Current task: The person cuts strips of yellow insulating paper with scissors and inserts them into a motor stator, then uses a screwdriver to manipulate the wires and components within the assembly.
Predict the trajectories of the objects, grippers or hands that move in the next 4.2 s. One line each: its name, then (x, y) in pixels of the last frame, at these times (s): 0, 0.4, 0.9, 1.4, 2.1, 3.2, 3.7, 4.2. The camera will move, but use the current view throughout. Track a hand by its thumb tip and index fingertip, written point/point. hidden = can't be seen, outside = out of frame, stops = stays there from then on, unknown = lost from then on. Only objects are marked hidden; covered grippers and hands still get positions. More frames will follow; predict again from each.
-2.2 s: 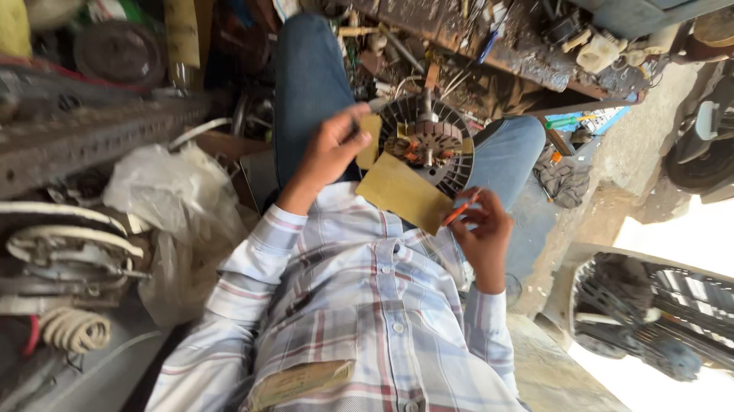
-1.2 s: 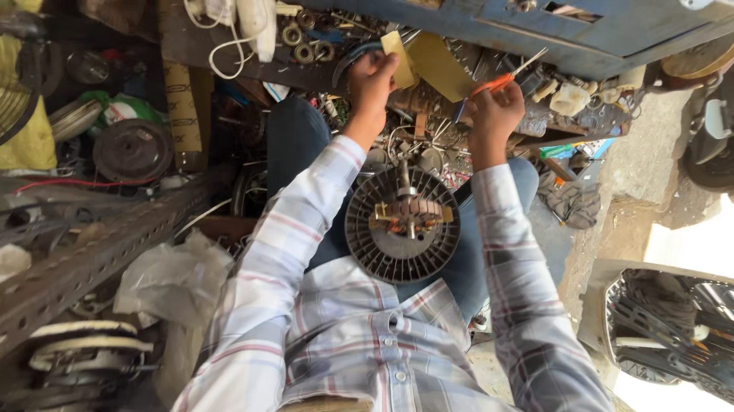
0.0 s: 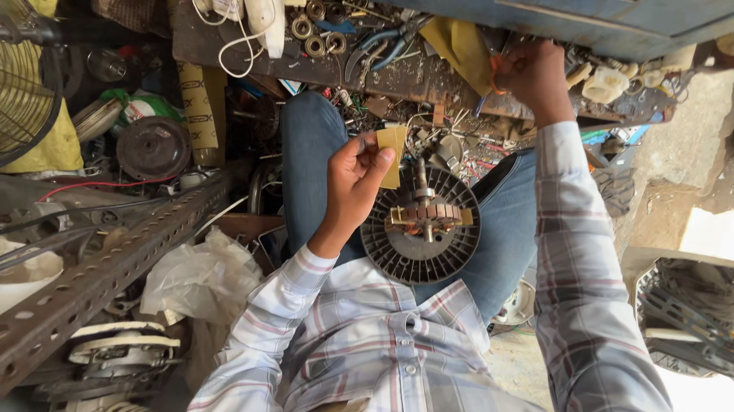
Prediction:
orange-handled scissors: (500, 71) (502, 81) (502, 81) (502, 81) (502, 81) (524, 114) (512, 298) (525, 309)
large yellow insulating paper sheet: (461, 51) (477, 82) (477, 82) (477, 82) (477, 82) (477, 82) hidden hidden
small yellow paper strip: (391, 154) (405, 230) (435, 275) (430, 277) (425, 276) (392, 249) (466, 272) (477, 288)
left hand: (390, 154)/(393, 145) (406, 226)/(405, 219) (440, 273)/(440, 267) (440, 268)/(440, 264) (434, 267)/(433, 266) (399, 239)/(393, 244) (475, 264)/(469, 268) (496, 281)/(487, 283)
right hand: (501, 75)/(505, 73) (484, 177)/(484, 171) (453, 262)/(452, 258) (445, 266)/(445, 267) (459, 258)/(458, 259) (524, 127)/(526, 112) (502, 319)/(499, 285) (517, 335)/(516, 303)

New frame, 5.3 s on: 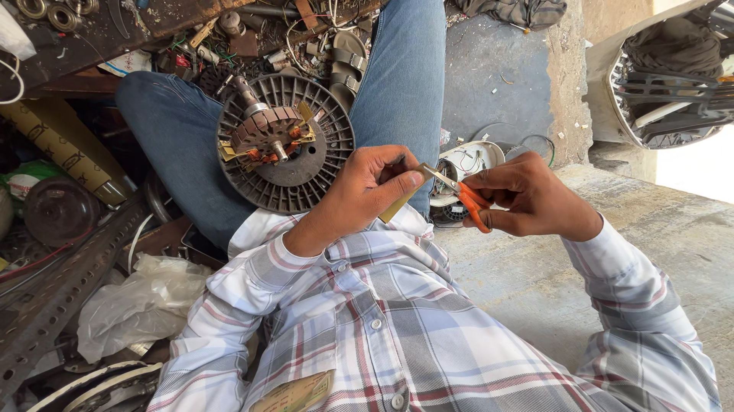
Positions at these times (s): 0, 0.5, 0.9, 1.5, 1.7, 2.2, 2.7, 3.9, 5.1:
orange-handled scissors: (463, 195) (464, 195) (472, 193) (368, 148) (364, 148) (363, 150) (351, 165) (356, 152) (356, 152)
small yellow paper strip: (404, 195) (406, 197) (412, 197) (315, 189) (309, 185) (317, 177) (320, 178) (315, 176) (339, 206)
left hand: (421, 178)/(416, 187) (426, 180)/(424, 185) (431, 179)/(428, 184) (309, 176)/(315, 176) (302, 171)/(307, 175) (317, 170)/(318, 161) (311, 164)/(316, 156) (326, 173)/(318, 159) (339, 218)/(325, 198)
right hand: (476, 218)/(460, 187) (473, 221)/(462, 189) (479, 205)/(470, 186) (372, 171)/(384, 148) (372, 167)/(384, 154) (376, 171)/(384, 157) (344, 197)/(342, 163) (357, 147)/(364, 139) (360, 213)/(355, 188)

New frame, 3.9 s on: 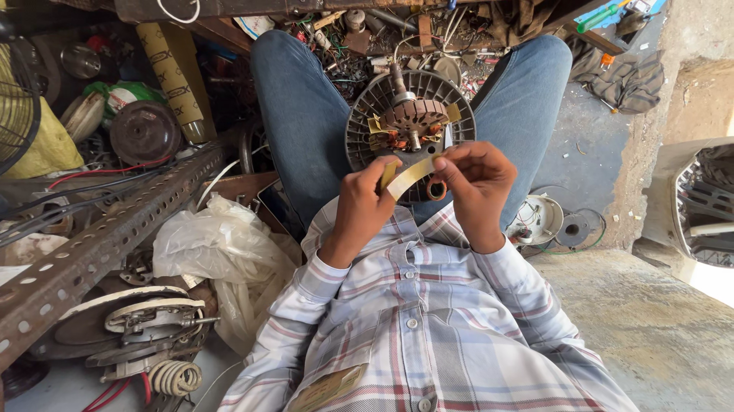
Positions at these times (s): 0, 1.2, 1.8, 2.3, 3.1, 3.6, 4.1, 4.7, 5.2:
small yellow paper strip: (388, 176) (415, 209) (422, 213) (421, 218) (421, 207) (421, 207) (416, 209) (421, 209) (423, 223)
left hand: (400, 177)/(397, 162) (416, 219)/(407, 197) (401, 216)/(408, 211) (413, 221)/(408, 215) (417, 212)/(401, 192) (419, 212)/(404, 199) (418, 218)/(402, 193) (415, 217)/(396, 207) (414, 235)/(402, 219)
right hand: (439, 162)/(448, 158) (428, 221)/(434, 197) (432, 232)/(436, 200) (414, 239)/(421, 207) (425, 213)/(429, 203) (426, 212)/(427, 205) (430, 211)/(432, 205) (431, 212)/(433, 204) (438, 215)/(439, 209)

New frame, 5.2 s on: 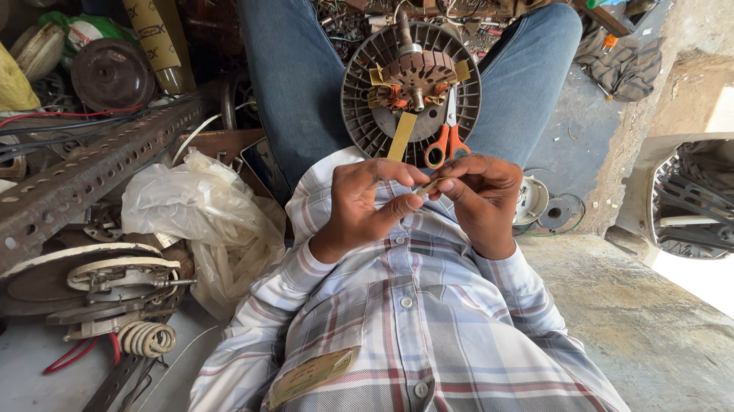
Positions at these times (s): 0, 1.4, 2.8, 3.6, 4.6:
small yellow paper strip: (429, 187) (433, 188) (432, 207) (436, 225) (438, 235)
left hand: (420, 198)/(409, 180) (427, 199)/(417, 174) (426, 216)/(424, 205) (431, 234)/(429, 225) (431, 247)/(432, 230)
right hand: (444, 181)/(445, 175) (446, 181)/(451, 180) (435, 202)/(439, 201) (439, 221)/(443, 220) (444, 226)/(446, 225)

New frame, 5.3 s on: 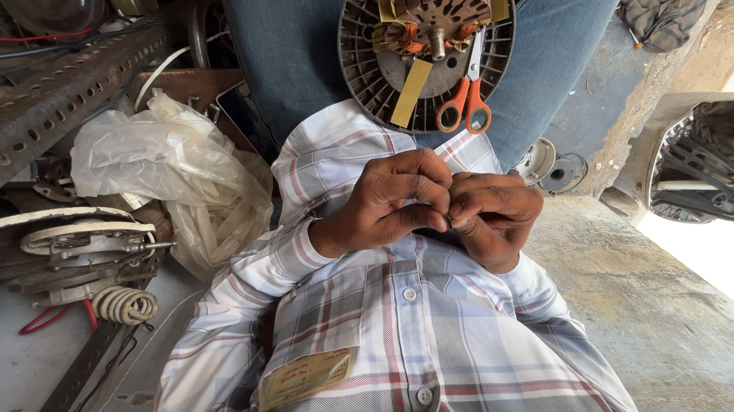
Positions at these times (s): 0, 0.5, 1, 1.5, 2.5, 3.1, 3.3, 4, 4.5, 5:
small yellow paper strip: (448, 220) (452, 209) (451, 204) (453, 195) (445, 185) (466, 123) (476, 61) (438, 23) (435, 20) hidden
motor stator with shaft and copper windings: (438, 17) (438, 17) (438, 17) (438, 17) (438, 17) (438, 17) (444, 17) outside (436, 3) (436, 8)
left hand: (444, 233)/(442, 214) (456, 223)/(452, 202) (448, 217)/(447, 196) (451, 207)/(448, 187) (446, 198)/(445, 176) (426, 109)/(400, 44) (429, 45)/outside (421, 16)/outside (419, 24)/outside (424, 30)/outside
right hand: (454, 215)/(457, 214) (459, 199)/(462, 200) (459, 202)/(463, 195) (455, 196)/(463, 184) (450, 179)/(456, 176) (481, 127)/(495, 116) (485, 66)/(513, 49) (446, 29)/(460, 28) (453, 21)/(454, 20) (435, 12)/(431, 8)

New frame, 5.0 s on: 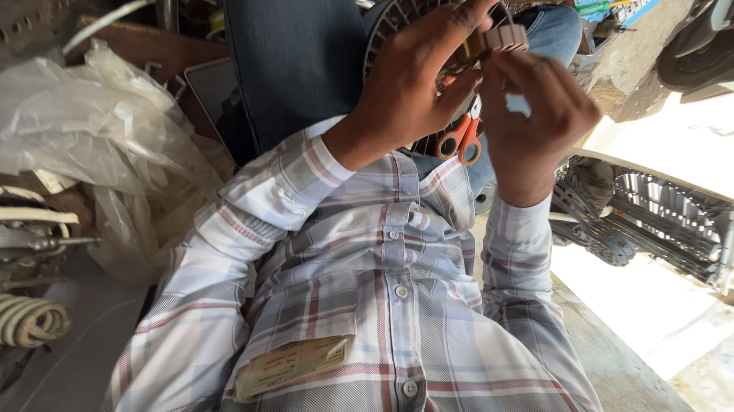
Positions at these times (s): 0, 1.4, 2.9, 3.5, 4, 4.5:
motor stator with shaft and copper windings: (487, 48) (497, 46) (514, 55) (527, 65) (530, 67) (519, 61)
thin screwdriver: hidden hidden hidden (517, 131) (510, 122) (506, 117)
left hand: (479, 67)/outside (496, 48)/outside (513, 57)/(516, 37) (530, 65)/(539, 53) (526, 68)/(528, 60) (502, 59)/(514, 54)
right hand: (495, 55)/(497, 52) (527, 74)/(558, 59) unknown

